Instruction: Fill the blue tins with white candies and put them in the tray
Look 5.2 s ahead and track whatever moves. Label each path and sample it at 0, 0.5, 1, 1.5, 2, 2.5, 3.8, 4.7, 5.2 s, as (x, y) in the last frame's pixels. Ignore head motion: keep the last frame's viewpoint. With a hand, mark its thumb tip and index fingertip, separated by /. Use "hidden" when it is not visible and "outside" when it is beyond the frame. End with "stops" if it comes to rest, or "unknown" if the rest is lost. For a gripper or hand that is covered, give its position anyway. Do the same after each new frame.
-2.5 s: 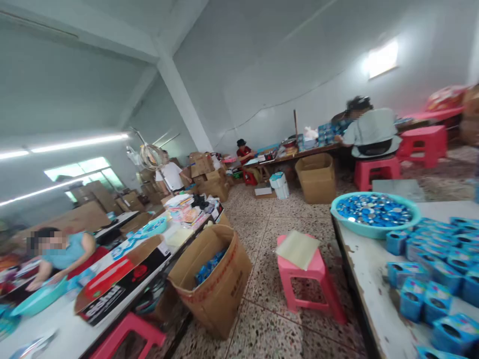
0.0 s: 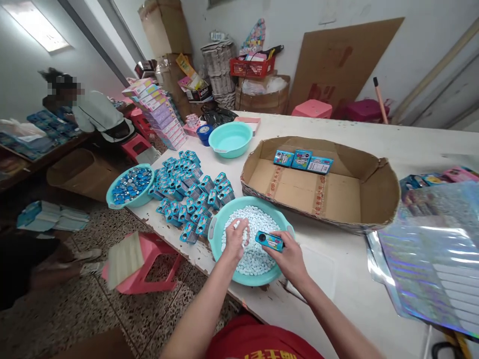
blue candy tin: (269, 240) (265, 241) (265, 243) (267, 244) (269, 244) (269, 242) (316, 269) (317, 260) (318, 253)
blue candy tin: (302, 160) (302, 160) (302, 160) (302, 160) (302, 160) (302, 160) (302, 157) (349, 263) hidden
right hand: (265, 244)/(269, 235) (260, 244)/(262, 236) (261, 244)/(263, 236) (265, 246)/(267, 236) (267, 247)/(267, 237) (266, 244)/(270, 235) (407, 327)/(403, 326) (346, 267)/(372, 244) unknown

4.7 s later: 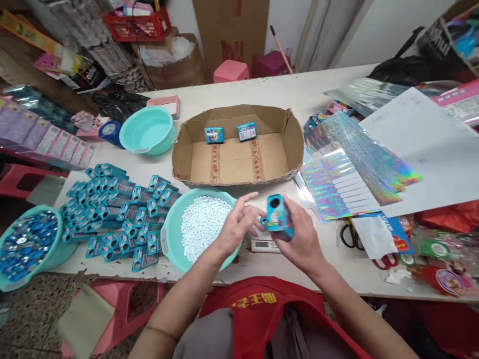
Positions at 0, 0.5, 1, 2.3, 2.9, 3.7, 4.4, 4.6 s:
blue candy tin: (260, 224) (257, 221) (139, 175) (138, 183) stops
blue candy tin: (278, 216) hidden hidden (186, 247) (186, 246) (188, 242) stops
left hand: (260, 213)/(256, 194) (253, 225)/(254, 205) (137, 175)/(130, 170) (180, 223)/(184, 228) (179, 216)/(184, 221) stops

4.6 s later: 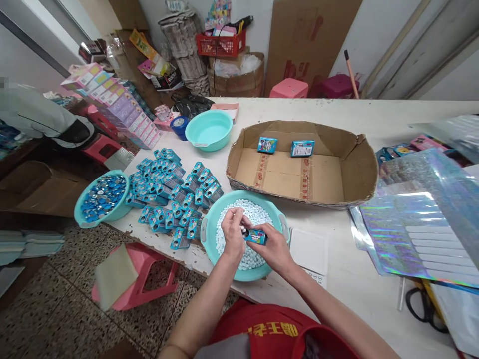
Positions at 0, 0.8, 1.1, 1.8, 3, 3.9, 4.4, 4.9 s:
blue candy tin: (255, 236) (273, 239) (274, 237) (259, 237) (257, 234) (305, 247) (312, 250) (312, 250)
blue candy tin: (267, 146) (267, 146) (267, 146) (267, 146) (267, 146) (267, 146) (267, 146) (281, 145)
left hand: (243, 209)/(243, 215) (247, 233)/(242, 229) (259, 230)/(254, 234) (237, 208)/(238, 215) (242, 204)/(243, 214) (244, 224)/(243, 219) (269, 150)/(264, 144) (283, 144)/(276, 145)
right hand: (251, 241)/(251, 231) (267, 242)/(271, 233) (268, 240)/(273, 230) (255, 240)/(255, 231) (254, 239)/(255, 230) (302, 249)/(306, 239) (323, 256)/(330, 242) (388, 257)/(393, 254)

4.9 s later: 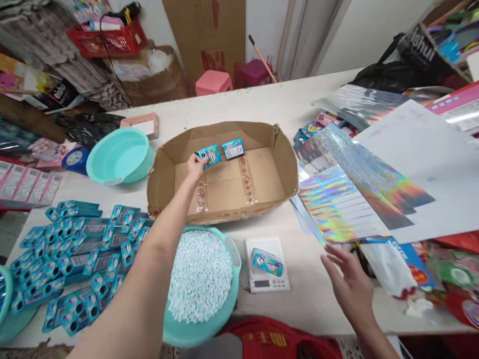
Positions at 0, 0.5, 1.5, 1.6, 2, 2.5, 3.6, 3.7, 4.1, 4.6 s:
blue candy tin: (267, 262) (268, 268) (271, 284) (254, 298) (226, 285) (184, 274) (130, 218) stops
blue candy tin: (208, 157) (241, 258) (319, 275) (319, 275) (319, 275) (319, 275) (290, 269) (276, 275) (217, 283) (205, 292)
left hand: (207, 158)/(199, 162) (203, 277)/(208, 263) (269, 298)/(264, 272) (230, 291)/(243, 272) (196, 271)/(204, 273) (177, 283)/(173, 260) (225, 258)/(219, 252) (224, 268)/(220, 263) (187, 279)/(188, 285) (157, 289)/(167, 287)
right hand: (322, 256)/(326, 247) (240, 283)/(240, 243) (276, 308)/(286, 280) (257, 313)/(262, 287) (225, 303)/(230, 280) (217, 294)/(225, 256) (294, 278)/(298, 263) (280, 279)/(282, 264) (203, 303)/(212, 276) (194, 311)/(191, 298)

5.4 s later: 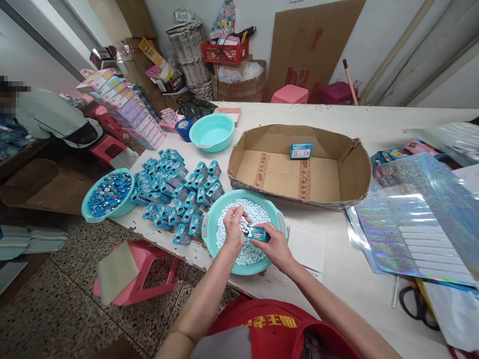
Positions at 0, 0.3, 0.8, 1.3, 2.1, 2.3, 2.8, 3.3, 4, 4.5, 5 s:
blue candy tin: (257, 233) (256, 232) (255, 233) (263, 230) (253, 232) (257, 234) (258, 231) (258, 230) (271, 235) (312, 244) (313, 246)
blue candy tin: (301, 152) (301, 152) (301, 152) (301, 152) (301, 152) (301, 152) (301, 152) (301, 152) (301, 152) (301, 152) (295, 176)
left hand: (243, 206)/(243, 212) (243, 207)/(246, 218) (248, 210)/(249, 216) (244, 230)/(239, 228) (237, 206)/(237, 210) (239, 205)/(241, 213) (244, 202)/(243, 209) (246, 199)/(243, 207) (243, 204)/(239, 208) (292, 156)/(291, 149) unknown
right hand: (251, 238)/(252, 227) (250, 237)/(252, 226) (249, 237)/(250, 226) (257, 233)/(261, 223) (250, 236)/(252, 226) (250, 236)/(252, 226) (251, 235)/(254, 225) (253, 234)/(256, 224) (271, 243)/(273, 230) (315, 246)/(317, 239) (363, 249)/(365, 243)

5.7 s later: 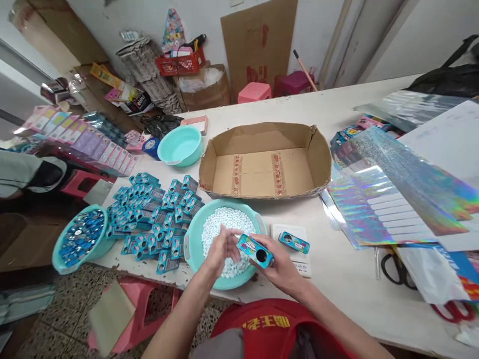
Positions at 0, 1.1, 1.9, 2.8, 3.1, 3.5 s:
blue candy tin: (254, 250) (260, 268) (233, 244) (236, 244) (237, 245) (241, 249)
left hand: (226, 223)/(239, 231) (222, 237)/(222, 243) (211, 221)/(214, 225) (217, 223)/(220, 228) (221, 226)/(225, 231) (223, 231)/(222, 231)
right hand: (253, 261)/(249, 240) (262, 254)/(247, 250) (231, 250)/(230, 240) (234, 253)/(234, 243) (234, 253)/(234, 244) (236, 254)/(241, 242)

